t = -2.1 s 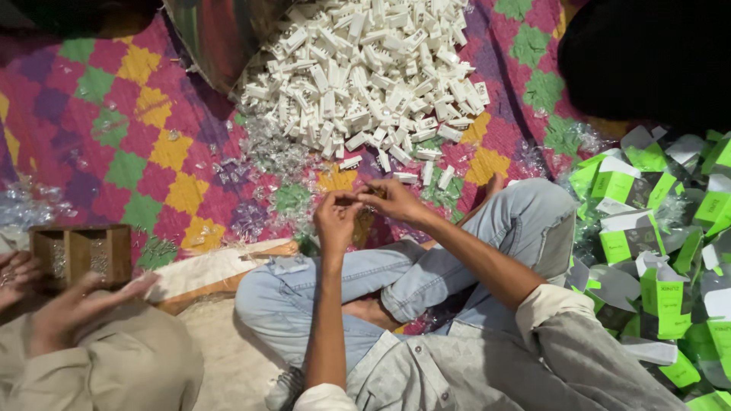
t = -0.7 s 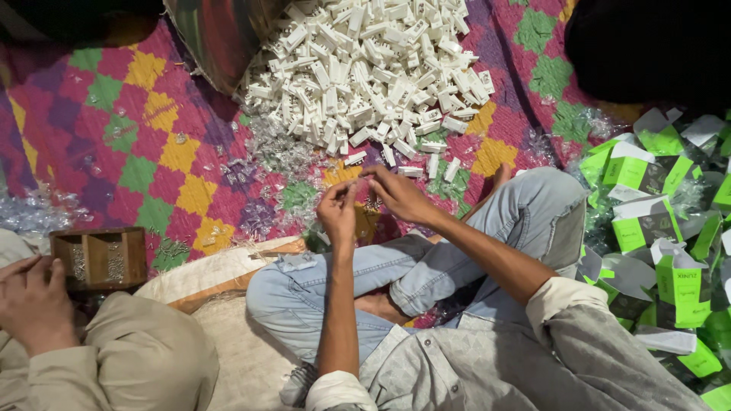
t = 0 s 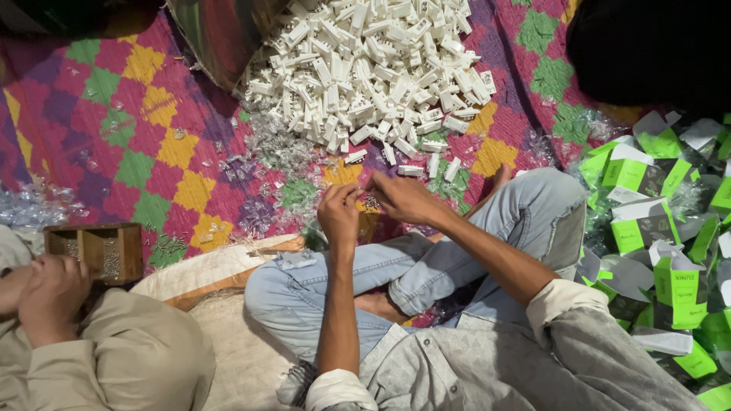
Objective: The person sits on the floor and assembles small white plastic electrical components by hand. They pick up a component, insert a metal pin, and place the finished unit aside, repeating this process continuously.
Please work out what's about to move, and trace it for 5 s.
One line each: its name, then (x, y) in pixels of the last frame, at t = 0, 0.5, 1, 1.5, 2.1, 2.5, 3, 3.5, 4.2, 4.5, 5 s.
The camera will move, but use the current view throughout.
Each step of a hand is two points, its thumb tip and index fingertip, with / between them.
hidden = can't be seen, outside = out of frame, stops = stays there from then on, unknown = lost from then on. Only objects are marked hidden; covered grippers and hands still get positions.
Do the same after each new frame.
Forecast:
small screwdriver with yellow handle: hidden hidden hidden (412, 124) (382, 162) (376, 167) (374, 181) (373, 195) (394, 192) (390, 189) (389, 187)
small clear plastic piece: (362, 188) (365, 184) (369, 166) (357, 184) (358, 176) (360, 177) (352, 192) (351, 197) (366, 190) stops
left hand: (356, 191)/(355, 186) (353, 185)/(358, 177) (363, 173)/(362, 164) (361, 186)/(359, 180) (359, 178)/(357, 172) (356, 180)/(354, 175) (349, 183)/(350, 180) (347, 190)/(346, 185) (363, 190)/(363, 189) stops
right hand: (372, 195)/(374, 186) (369, 184)/(375, 175) (374, 165)/(380, 156) (406, 138)/(411, 129) (364, 172)/(364, 170) (365, 177)/(365, 179) (362, 185)/(363, 184) (354, 195)/(358, 192) (374, 195)/(368, 186) stops

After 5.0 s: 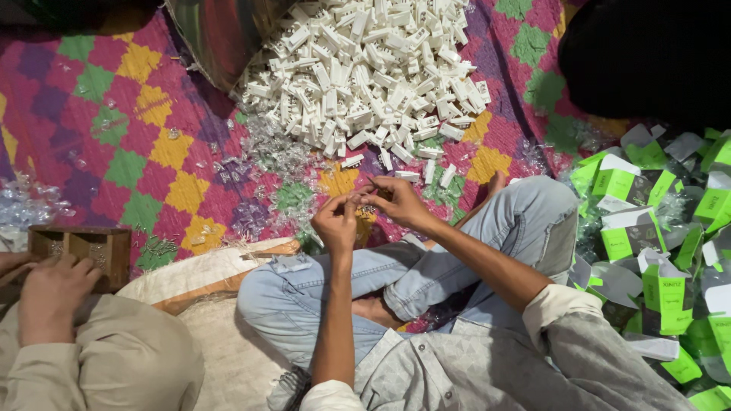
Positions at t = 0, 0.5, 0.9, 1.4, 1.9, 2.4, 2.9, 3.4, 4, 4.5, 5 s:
small screwdriver with yellow handle: (382, 191) (384, 181) (381, 180) hidden hidden hidden (356, 163) (347, 165) (348, 163) (350, 149) (349, 155)
small clear plastic piece: (355, 198) (361, 196) (334, 194) (325, 194) hidden hidden hidden hidden hidden hidden hidden
small clear plastic piece: hidden hidden hidden hidden hidden hidden hidden (323, 171) (326, 172) (331, 159) (323, 163)
left hand: (355, 195)/(350, 196) (362, 198)/(361, 198) (336, 191)/(339, 193) (326, 196)/(329, 199) (236, 214)/(242, 223) (278, 154)/(272, 136) (258, 137)/(255, 135) (324, 175)/(319, 170) (322, 172)/(325, 167) (335, 164)/(331, 165) (328, 167)/(329, 167)
right hand: (364, 199)/(359, 194) (368, 192)/(368, 193) (381, 184)/(379, 182) (375, 204)/(374, 200) (361, 187)/(368, 186) (357, 179)/(365, 177) (349, 167)/(358, 166) (329, 174)/(325, 170) (330, 170)/(331, 164) (335, 155)/(340, 160) (330, 166)/(330, 164)

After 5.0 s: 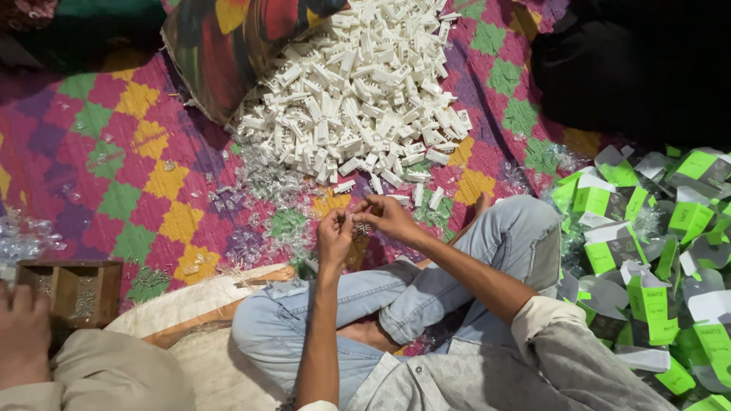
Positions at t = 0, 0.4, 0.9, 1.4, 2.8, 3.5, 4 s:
left hand: (352, 216)/(353, 217) (354, 213)/(353, 214) (349, 216)/(350, 211) (352, 213)/(352, 211) (336, 204)/(333, 201) (336, 212)/(339, 201) (342, 222)/(344, 211)
right hand: (357, 217)/(356, 215) (361, 212)/(360, 211) (358, 215)/(355, 209) (359, 209)/(362, 213) (352, 213)/(345, 199) (351, 206)/(353, 199) (384, 179)/(389, 175)

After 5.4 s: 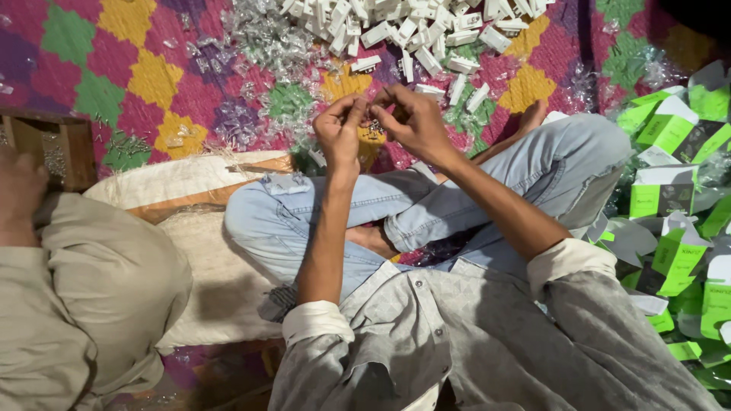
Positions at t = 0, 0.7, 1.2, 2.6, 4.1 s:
small screwdriver with yellow handle: (395, 107) (401, 93) hidden hidden hidden
small clear plastic piece: (367, 102) (356, 93) (354, 91) (344, 91) hidden
left hand: (363, 99)/(363, 94) (350, 98)/(350, 87) (350, 93)/(347, 86) (344, 93)/(340, 93) (293, 58)/(294, 57)
right hand: (376, 109)/(379, 103) (383, 100)/(385, 100) (379, 121)/(387, 115) (380, 118)/(382, 113) (415, 113)/(419, 110)

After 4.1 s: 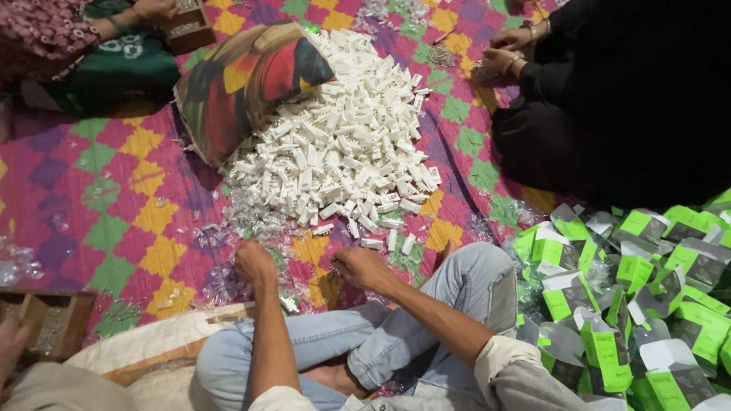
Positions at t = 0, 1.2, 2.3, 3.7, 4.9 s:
small clear plastic piece: hidden (305, 258) (272, 235) (291, 237) (286, 233)
left hand: (257, 242)/(258, 241) (306, 256)/(311, 257) (274, 245)/(272, 238) (286, 242)/(283, 238) (280, 237)/(280, 233)
right hand: (335, 265)/(339, 263) (309, 260)/(310, 258) (308, 241)/(309, 250) (301, 233)/(302, 236) (292, 243)/(288, 228)

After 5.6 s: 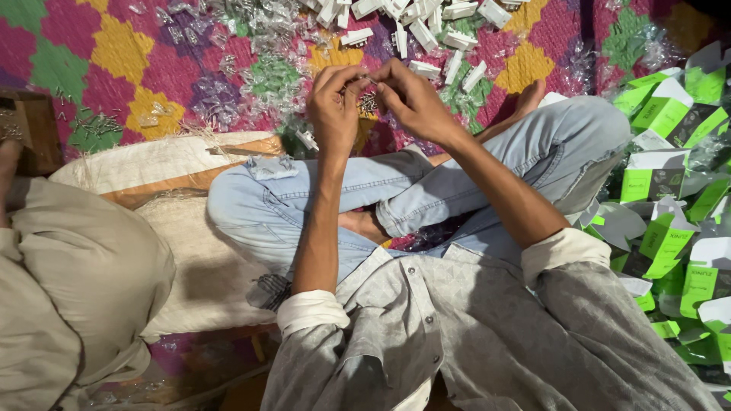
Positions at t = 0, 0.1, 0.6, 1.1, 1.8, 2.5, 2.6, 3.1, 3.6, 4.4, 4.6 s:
small screwdriver with yellow handle: hidden hidden hidden hidden (417, 73) (400, 82) (401, 81) (405, 89) (401, 88) (403, 76) (414, 65)
small clear plastic piece: (367, 75) (369, 76) (375, 83) (385, 91) (386, 82) (372, 91) (371, 90) (369, 91) (371, 85) (377, 86) (319, 77)
left hand: (361, 78)/(360, 70) (361, 81)/(361, 71) (359, 90)/(368, 76) (372, 88)/(377, 83) (382, 87)/(382, 78) (364, 88)/(372, 83) (365, 87)/(371, 82) (361, 88)/(365, 82) (363, 86)/(363, 78) (366, 82)/(364, 87) (316, 75)/(326, 86)
right hand: (378, 87)/(374, 83) (378, 89)/(376, 86) (380, 86)/(384, 84) (419, 51)/(419, 41) (388, 77)/(394, 79) (383, 77)/(381, 86) (382, 78)/(380, 86) (381, 86)/(382, 95) (370, 91)/(384, 84) (386, 78)/(391, 79) (393, 75)/(395, 76)

